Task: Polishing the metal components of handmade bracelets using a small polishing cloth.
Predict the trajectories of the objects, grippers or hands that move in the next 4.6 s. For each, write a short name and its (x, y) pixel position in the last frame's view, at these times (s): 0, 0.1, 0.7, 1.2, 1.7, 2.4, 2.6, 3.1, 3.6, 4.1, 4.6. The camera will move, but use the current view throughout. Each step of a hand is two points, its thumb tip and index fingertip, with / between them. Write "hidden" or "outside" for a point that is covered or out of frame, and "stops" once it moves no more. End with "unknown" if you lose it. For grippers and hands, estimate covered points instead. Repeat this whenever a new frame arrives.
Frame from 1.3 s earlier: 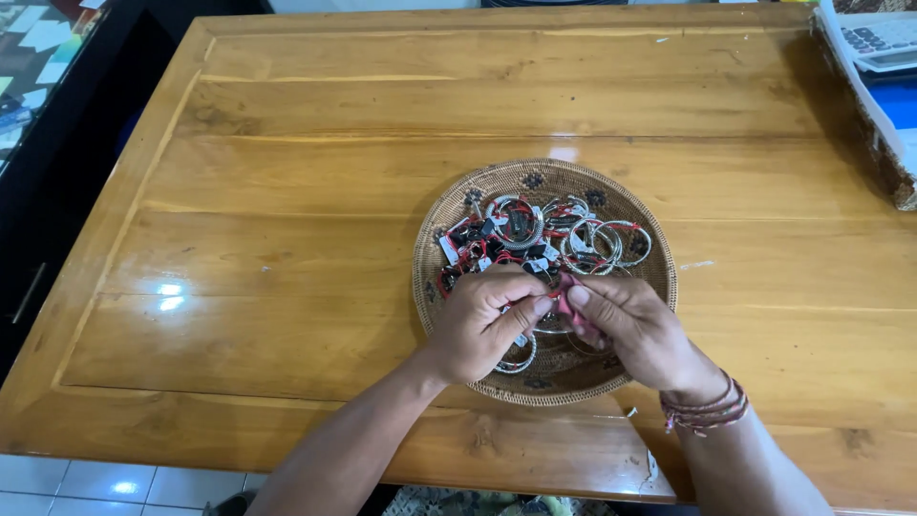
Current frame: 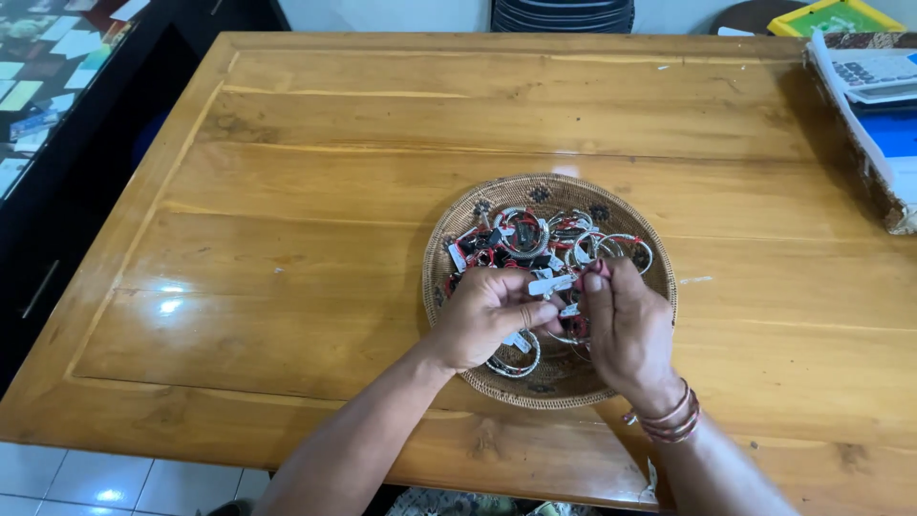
small pink polishing cloth: (595, 272) (582, 280) (560, 294) (584, 283) (583, 285) (583, 278) (583, 274) (593, 271) (621, 266) (580, 344) (602, 345)
silver bracelet with white tag: (562, 294) (559, 298) (545, 315) (517, 344) hidden hidden hidden hidden hidden hidden hidden
small bunch of tagged silver bracelets: (513, 353) (513, 353) (513, 353) (519, 354) (522, 342) (508, 336) (472, 296) (378, 302) (398, 315) stops
left hand: (558, 315)/(562, 312) (554, 313)/(554, 313) (545, 325)/(541, 332) (504, 369)/(498, 370) (520, 372)/(504, 373) (514, 339)/(506, 342) (464, 309)/(462, 305) (397, 330)/(392, 333) (418, 347)/(404, 336) (402, 343)/(396, 319) (388, 304)/(389, 308)
right hand: (598, 274)/(584, 286) (586, 285)/(579, 306) (555, 303)/(554, 334) (582, 272)/(574, 305) (586, 274)/(587, 300) (582, 264)/(579, 297) (582, 262)/(576, 297) (594, 267)/(586, 303) (625, 253)/(612, 289) (577, 373)/(604, 353) (593, 353)/(621, 358)

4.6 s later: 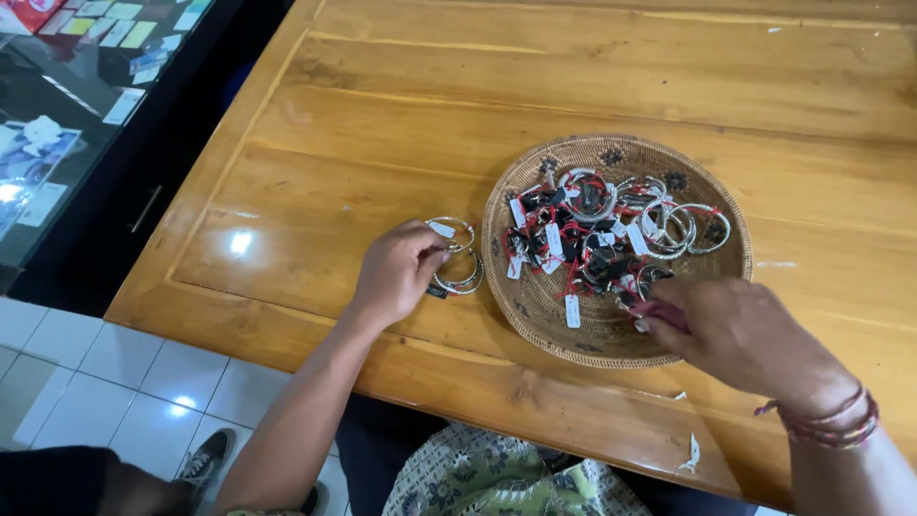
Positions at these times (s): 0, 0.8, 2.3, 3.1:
small pink polishing cloth: (659, 314) (648, 315) (662, 278) (642, 286)
small bunch of tagged silver bracelets: (451, 259) (434, 253) stops
cluster of silver bangles with red cords: (648, 288) (636, 290) (634, 299) (616, 309)
left hand: (445, 251)/(446, 254) (408, 259)/(416, 246) (542, 286)/(553, 249) (585, 277)/(611, 273)
right hand: (648, 321)/(678, 329) (638, 324)/(657, 330) (659, 287)/(648, 307) (637, 285)/(631, 286)

